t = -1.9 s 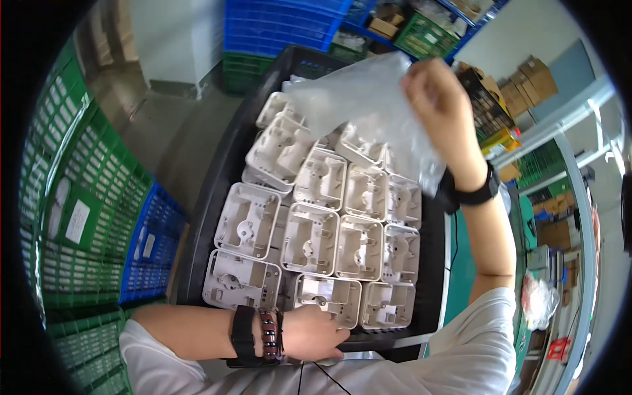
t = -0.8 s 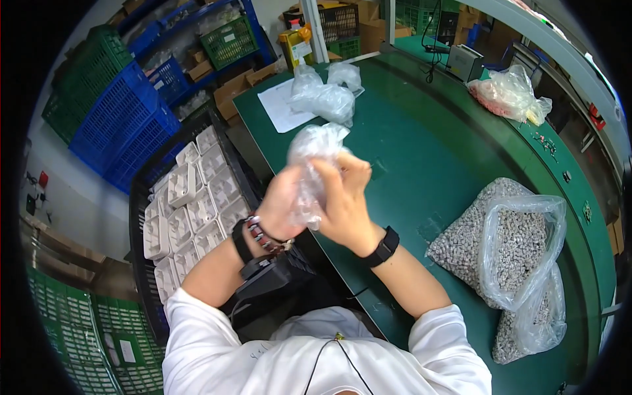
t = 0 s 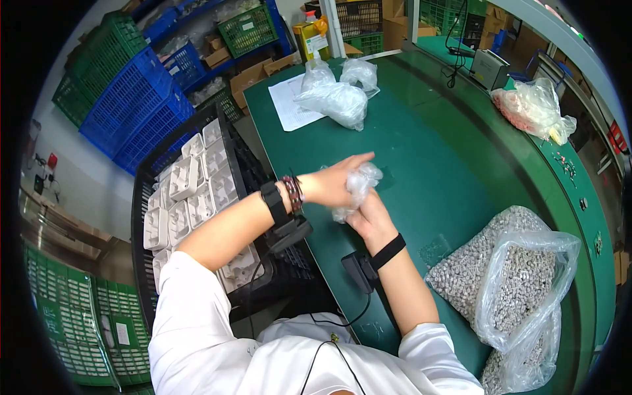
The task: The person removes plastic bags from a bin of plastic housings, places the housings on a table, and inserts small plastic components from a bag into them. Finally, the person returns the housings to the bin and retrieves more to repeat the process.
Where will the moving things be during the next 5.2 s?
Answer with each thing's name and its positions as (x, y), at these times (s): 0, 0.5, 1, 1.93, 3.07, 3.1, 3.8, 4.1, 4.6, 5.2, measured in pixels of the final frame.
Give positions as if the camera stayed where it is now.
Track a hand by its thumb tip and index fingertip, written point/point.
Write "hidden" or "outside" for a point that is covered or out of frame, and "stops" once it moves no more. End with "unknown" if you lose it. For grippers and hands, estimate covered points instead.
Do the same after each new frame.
stuffed clear plastic bag: (341, 104) (341, 104) (309, 114) (366, 181) (256, 194) (266, 186) hidden hidden hidden hidden
pair of small clear plastic bags: (339, 75) (339, 75) (339, 75) (339, 75) (339, 75) (339, 75) (339, 75) (339, 75) (330, 100) (250, 144)
left hand: (362, 189)/(371, 166) (310, 88)/(306, 78) (302, 87)/(305, 89) (379, 258)/(391, 258) (237, 216)/(231, 193) (233, 221)/(227, 199) (230, 257)/(230, 247) (268, 296)/(273, 266) (273, 312)/(281, 282) (276, 319)/(286, 290)
right hand: (350, 173)/(340, 167) (358, 191)/(370, 169) (357, 185)/(361, 167) (353, 195)/(342, 188) (276, 196)/(275, 180) (273, 196)/(272, 181) (270, 207)/(266, 193) (309, 129)/(310, 113) (320, 95)/(344, 76) (256, 130)/(256, 126)

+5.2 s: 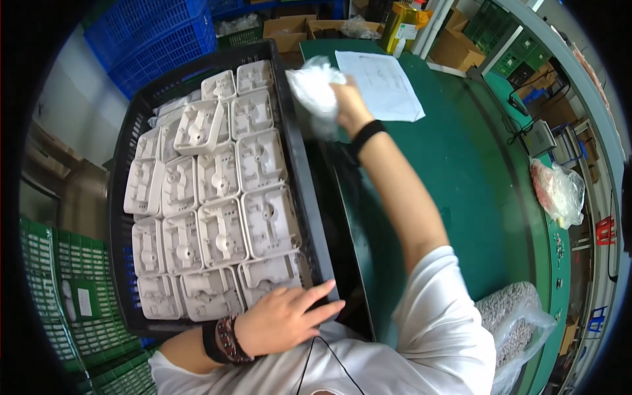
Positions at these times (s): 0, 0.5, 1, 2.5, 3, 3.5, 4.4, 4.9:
pair of small clear plastic bags: (316, 91) (314, 121) (307, 125) hidden hidden hidden hidden hidden
white plastic housing: (222, 233) (222, 233) (222, 233) (222, 233) (222, 233) (225, 228) (190, 169) (294, 275)
white plastic housing: (211, 293) (211, 293) (211, 293) (211, 293) (211, 293) (212, 293) (181, 245) (264, 340)
white plastic housing: (275, 277) (275, 277) (275, 277) (275, 277) (275, 277) (281, 284) (254, 284) (329, 372)
white plastic housing: (160, 296) (160, 296) (160, 296) (160, 296) (160, 296) (163, 297) (154, 269) (135, 226)
white plastic housing: (183, 242) (183, 242) (183, 242) (183, 242) (183, 242) (185, 237) (153, 170) (138, 119)
white plastic housing: (148, 247) (148, 247) (148, 247) (148, 247) (148, 247) (146, 239) (157, 191) (168, 161)
left hand: (318, 334)/(343, 306) (315, 324)/(342, 297) (317, 313)/(333, 291) (203, 283)/(213, 243) (172, 283)/(180, 255) (170, 278)/(177, 261) (143, 248)/(150, 235) (122, 209)/(125, 184)
right hand: (329, 78)/(328, 72) (301, 141)/(299, 142) (300, 116)/(297, 128) (269, 252)/(246, 229) (252, 284)/(248, 257) (251, 277)/(249, 257) (220, 229)/(212, 214) (517, 204)/(467, 109)

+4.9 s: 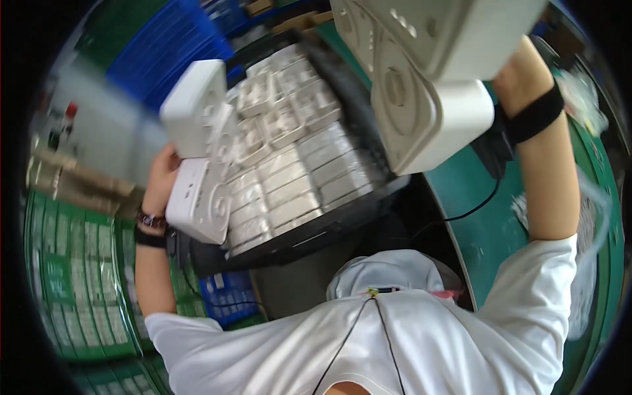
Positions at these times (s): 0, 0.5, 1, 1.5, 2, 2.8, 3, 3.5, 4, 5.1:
white plastic housing: (345, 163) (462, 223) (533, 268) (531, 246) (526, 243) stops
white plastic housing: hidden hidden (555, 305) (546, 286) (545, 280) (538, 283) (538, 283) (538, 283) (538, 283) (542, 304)
white plastic housing: (334, 225) (432, 283) (501, 320) (503, 277) (508, 261) (510, 271) (500, 268) (458, 215) (444, 187) (497, 198)
white plastic housing: (407, 260) (482, 319) (526, 355) (516, 331) (521, 324) (496, 323) (495, 322) (520, 267) (485, 215) (508, 238)
white plastic housing: (200, 200) (365, 94) (413, 144) (413, 132) stops
white plastic housing: (196, 104) (430, 10) (476, 137) (476, 127) stops
white plastic housing: (223, 138) (381, 4) (450, 93) (441, 95) stops
left hand: (193, 165)/(194, 146) (409, 51)/(433, 42) (470, 138)/(478, 145) (517, 231)/(540, 230) (490, 303)/(503, 305) (508, 261)/(520, 255) (501, 241)/(507, 233) (440, 195)/(434, 193) (417, 178)/(412, 176) (491, 220)/(499, 189)

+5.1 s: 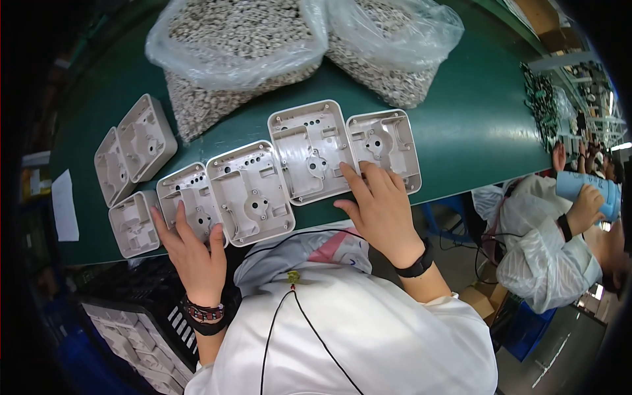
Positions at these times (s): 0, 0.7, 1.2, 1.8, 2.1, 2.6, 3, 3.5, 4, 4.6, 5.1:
white plastic housing: (312, 151) (312, 151) (356, 158) (396, 164) (396, 164) (396, 164) (396, 164) (396, 164) (396, 164) (397, 174) (400, 155)
white plastic housing: (384, 148) (440, 162) (417, 155) (447, 158) stops
white plastic housing: (190, 205) (221, 183) (223, 200) (252, 188) stops
white plastic housing: (251, 193) (251, 193) (291, 192) (331, 194) stops
white plastic housing: (136, 224) (136, 224) (136, 224) (133, 240) (149, 245) (188, 198) (193, 186) (193, 186) (193, 186) (190, 202) (189, 192)
white plastic housing: (147, 137) (147, 137) (147, 137) (147, 137) (147, 137) (147, 137) (147, 154) (153, 202) (139, 203) (139, 203) (135, 220)
white plastic housing: (112, 166) (112, 166) (112, 166) (112, 166) (112, 166) (112, 166) (113, 176) (114, 205) stops
left hand: (213, 224)/(178, 202) (245, 205)/(214, 178) (261, 239)/(230, 201) (133, 252)/(119, 240) (162, 273)/(137, 250) (211, 226)/(197, 198) (127, 182)/(117, 176) (134, 218)/(125, 206) (165, 220)/(147, 203) (206, 237)/(190, 221) (161, 230)/(147, 224)
right hand: (343, 201)/(347, 166) (466, 172)/(461, 163) (434, 156)/(435, 143) (489, 186)/(488, 180) (478, 186)/(464, 169) (479, 191)/(464, 176) (483, 194)/(477, 185) (469, 166)/(461, 168) (403, 190)/(418, 159) (391, 226)/(395, 208) (413, 182)/(418, 164)

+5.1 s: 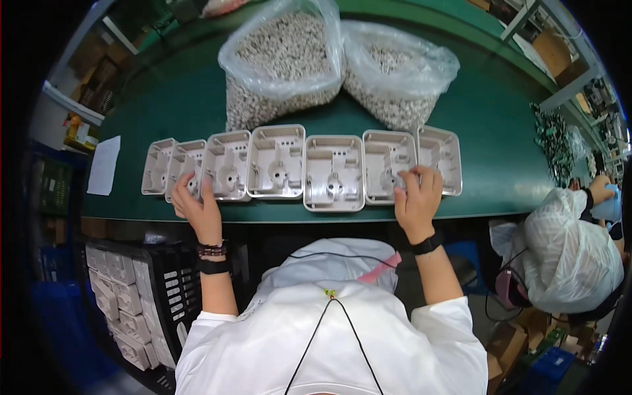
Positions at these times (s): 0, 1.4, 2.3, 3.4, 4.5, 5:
handful of small plastic components: hidden (294, 38) (315, 136) (336, 132) (293, 150) (323, 146)
small plastic component: hidden hidden (339, 139) (454, 130) hidden hidden
left hand: (203, 182)/(195, 173) (302, 32)/(288, 38) (312, 107)/(321, 123) (357, 138)/(346, 147) (271, 121)/(302, 156) (309, 109)/(342, 153)
right hand: (399, 187)/(404, 174) (393, 200)/(396, 197) (333, 159)/(339, 131) (458, 140)/(460, 134) (441, 148)/(430, 141) (338, 171)/(329, 154)

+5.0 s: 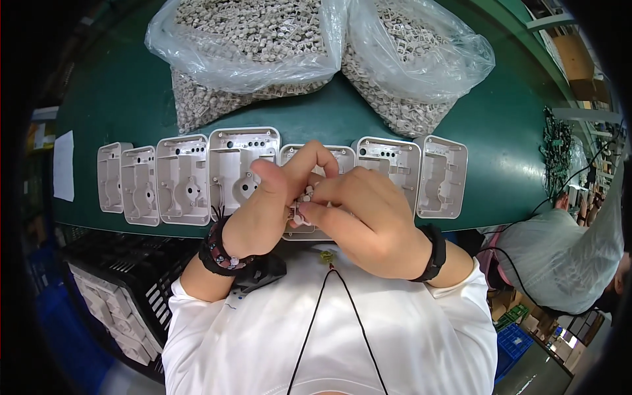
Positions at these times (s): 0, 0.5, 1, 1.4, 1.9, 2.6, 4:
handful of small plastic components: (302, 204) (298, 199) (307, 218) (256, 185) (239, 186) (295, 200) (272, 204)
small plastic component: hidden (328, 189) (335, 213) (385, 133) (377, 132) hidden hidden
left hand: (274, 156)/(329, 190) (337, 210)/(325, 194) (337, 225)/(318, 211) (271, 184)/(261, 167) (252, 184)/(246, 167) (308, 217)/(304, 191) (288, 205)/(289, 200)
right hand: (323, 220)/(311, 207) (344, 194)/(340, 181) (358, 217)/(355, 210) (392, 153)/(393, 147) (387, 149)/(388, 144) (382, 179)/(367, 162) (310, 203)/(308, 192)

